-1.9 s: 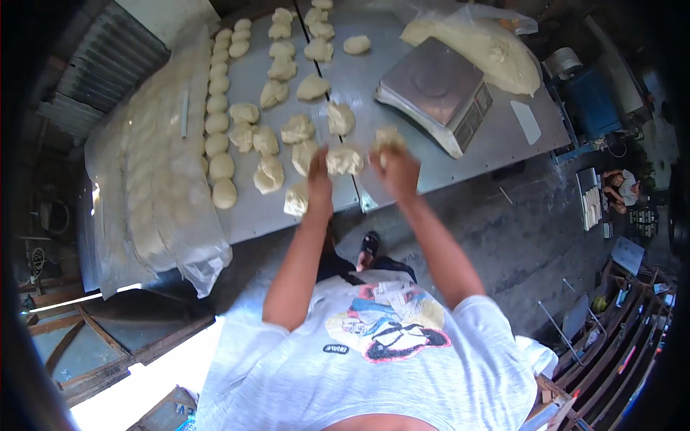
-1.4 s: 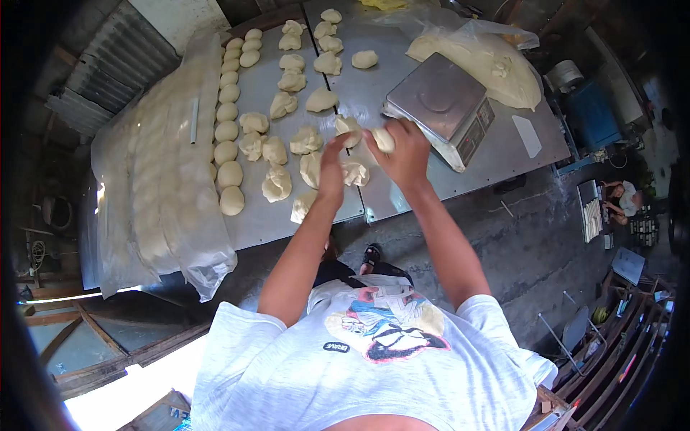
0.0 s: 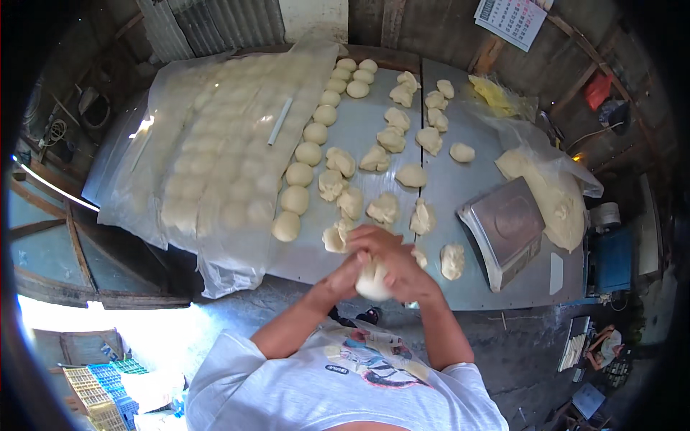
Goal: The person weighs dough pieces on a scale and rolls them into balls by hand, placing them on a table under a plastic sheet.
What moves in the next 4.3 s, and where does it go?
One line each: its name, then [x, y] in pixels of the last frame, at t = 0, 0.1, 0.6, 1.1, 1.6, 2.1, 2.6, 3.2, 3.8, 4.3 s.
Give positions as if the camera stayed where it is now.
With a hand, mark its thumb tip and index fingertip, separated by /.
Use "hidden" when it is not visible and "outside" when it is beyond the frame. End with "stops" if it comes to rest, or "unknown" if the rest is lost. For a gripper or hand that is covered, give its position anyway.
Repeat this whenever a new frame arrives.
pale dough piece: [373, 280] [369, 257] [350, 59] [360, 106] [355, 102] [366, 101] stops
pale dough piece: [397, 119] [397, 119] [397, 119] [397, 119] [397, 119] [403, 122] [338, 183] [441, 294] [436, 302] [442, 297]
left hand: [376, 255]/[400, 236] [376, 242]/[392, 229] [269, 149]/[268, 143] [264, 174]/[260, 173] [262, 172]/[260, 172] [265, 173]/[260, 170] [347, 186]/[331, 171] [365, 277]/[373, 280] [385, 273]/[390, 271] [395, 262]/[398, 255]
right hand: [406, 257]/[374, 244] [373, 228]/[348, 218] [346, 73]/[362, 54] [359, 93]/[362, 83] [357, 109]/[357, 100] [404, 118]/[416, 122] [351, 179]/[347, 187] [425, 282]/[433, 291] [417, 278]/[418, 285] [433, 272]/[438, 280]

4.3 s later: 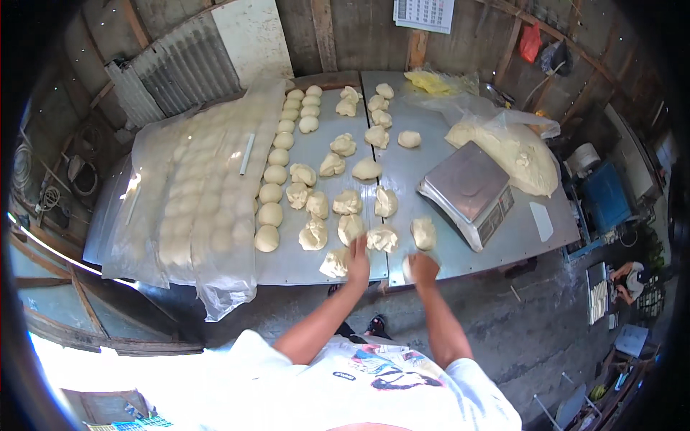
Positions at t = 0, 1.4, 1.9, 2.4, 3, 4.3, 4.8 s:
pale dough piece: [414, 266] [277, 90] [298, 140] stops
pale dough piece: [303, 173] [303, 173] [303, 173] [298, 161] [411, 253] [377, 277] [371, 226]
left hand: [353, 243]/[358, 239] [223, 151]/[241, 148] [240, 177]/[249, 178] [265, 175]/[266, 174] [342, 255]/[349, 259] [361, 265]/[363, 254] [346, 203]/[342, 184]
right hand: [399, 247]/[407, 253] [271, 104]/[283, 80] [300, 156]/[303, 141] [292, 157]/[298, 155] [400, 244]/[410, 248] [392, 254]/[380, 258] [386, 195]/[370, 209]

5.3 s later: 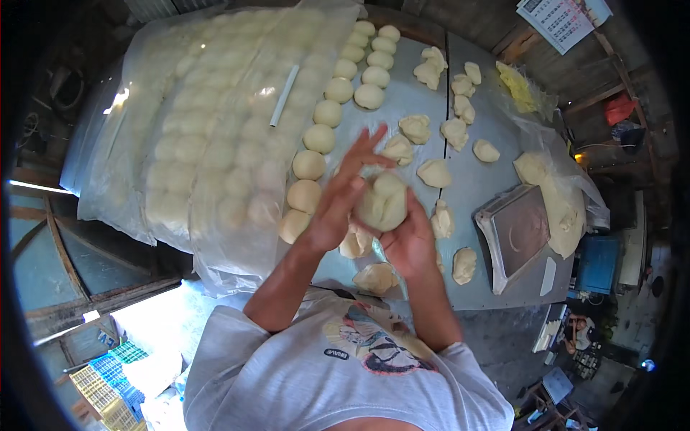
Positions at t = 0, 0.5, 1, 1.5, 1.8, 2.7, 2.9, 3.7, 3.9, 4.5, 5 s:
pale dough piece: [381, 201] [364, 118] stops
pale dough piece: [398, 150] [398, 150] [392, 153] [437, 244] [445, 292] [484, 273] [434, 295] [443, 306] [458, 274] [387, 214] [352, 143]
left hand: [366, 176]/[386, 169] [341, 135]/[345, 130] [373, 154]/[368, 140] [420, 202]/[429, 206] [409, 265]/[405, 264] [478, 272]/[480, 268] [421, 275]/[423, 267] [454, 308]/[462, 293] [469, 269]/[465, 248] [385, 189]/[397, 184] [326, 181]/[326, 175]
right hand: [423, 188]/[397, 171] [360, 163]/[367, 143] [387, 153]/[399, 148] [458, 227]/[457, 226] [434, 282]/[437, 282] [489, 281]/[489, 275] [436, 287]/[437, 290] [477, 278]/[451, 261] [508, 278]/[484, 257] [431, 201]/[397, 189] [362, 175]/[368, 153]

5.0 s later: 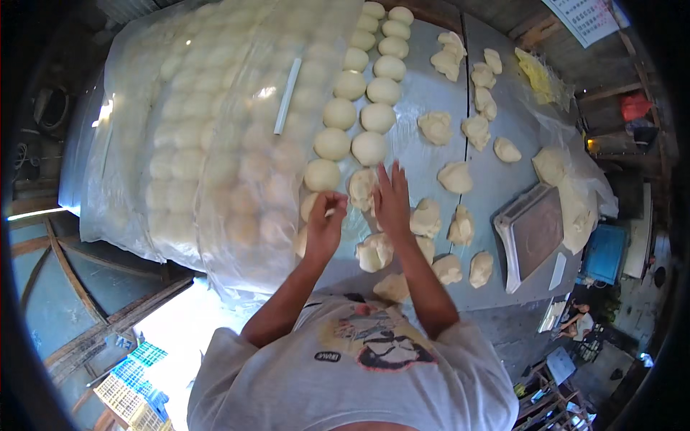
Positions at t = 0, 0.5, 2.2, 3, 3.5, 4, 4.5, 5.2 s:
pale dough piece: [362, 189] [352, 181] [435, 299] [475, 307] [439, 347] [428, 193] [362, 176] [365, 181]
pale dough piece: [388, 212] [388, 212] [388, 212] [388, 212] [388, 212] [388, 212] [388, 212] [414, 253]
left hand: [344, 201]/[342, 193] [353, 190]/[356, 173] [433, 278]/[435, 275] [476, 313]/[479, 290] [454, 330]/[458, 296] [289, 231]/[306, 207] [372, 205]/[377, 185] [415, 250]/[408, 235]
right hand: [380, 185]/[386, 162] [441, 246]/[445, 230] [462, 287]/[450, 290] [515, 291]/[496, 266] [486, 348]/[459, 299] [406, 223]/[446, 186] [402, 229]/[405, 206] [416, 272]/[439, 245]

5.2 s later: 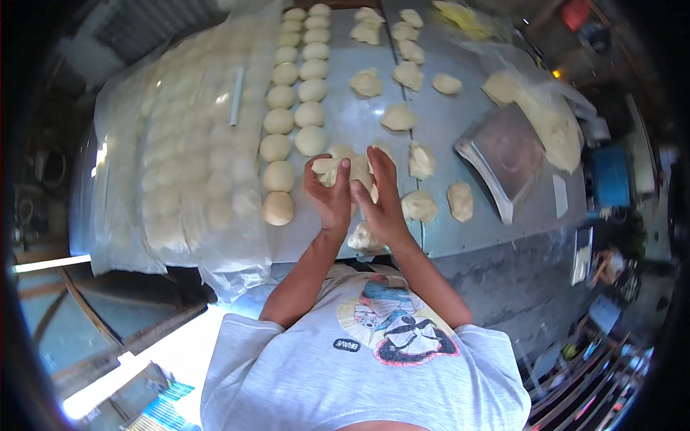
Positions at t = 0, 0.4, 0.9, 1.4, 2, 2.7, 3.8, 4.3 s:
pale dough piece: [343, 171] [459, 231] [478, 209] [459, 204] [456, 212] [441, 236] [303, 168] [312, 171]
left hand: [341, 165]/[335, 159] [361, 214]/[376, 217] [429, 198]/[432, 188] [446, 205]/[447, 194] [417, 197]/[416, 192] [439, 201]/[407, 160] [308, 180]/[307, 170] [312, 212]/[317, 214]
right hand: [346, 185]/[364, 155] [448, 228]/[456, 231] [473, 207]/[481, 205] [473, 202]/[476, 202] [466, 215]/[474, 207] [483, 224]/[453, 220] [349, 205]/[347, 189] [326, 213]/[333, 199]

